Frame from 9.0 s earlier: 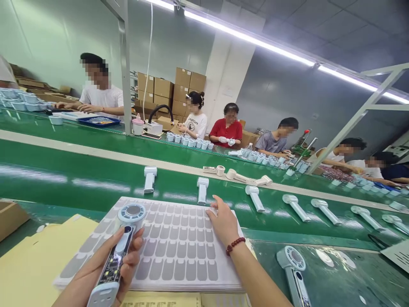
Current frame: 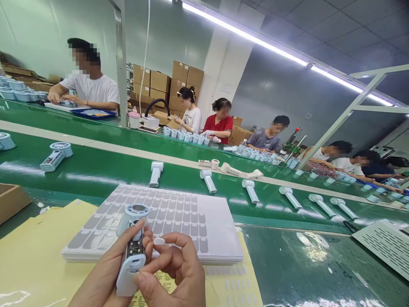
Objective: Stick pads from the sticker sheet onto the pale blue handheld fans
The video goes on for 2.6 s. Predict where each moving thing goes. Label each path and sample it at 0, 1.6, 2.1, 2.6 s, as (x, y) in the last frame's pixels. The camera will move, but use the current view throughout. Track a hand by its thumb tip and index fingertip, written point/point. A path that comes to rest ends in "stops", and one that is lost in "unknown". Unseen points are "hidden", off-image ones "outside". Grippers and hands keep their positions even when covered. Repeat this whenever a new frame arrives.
pale blue handheld fan: (133, 247) (143, 256) (149, 259) (154, 261)
left hand: (144, 228)/(145, 224) (156, 243)/(154, 237) unknown
right hand: (134, 277)/(161, 242) (155, 298)/(180, 247) (181, 299)/(177, 300) (151, 300)/(159, 297)

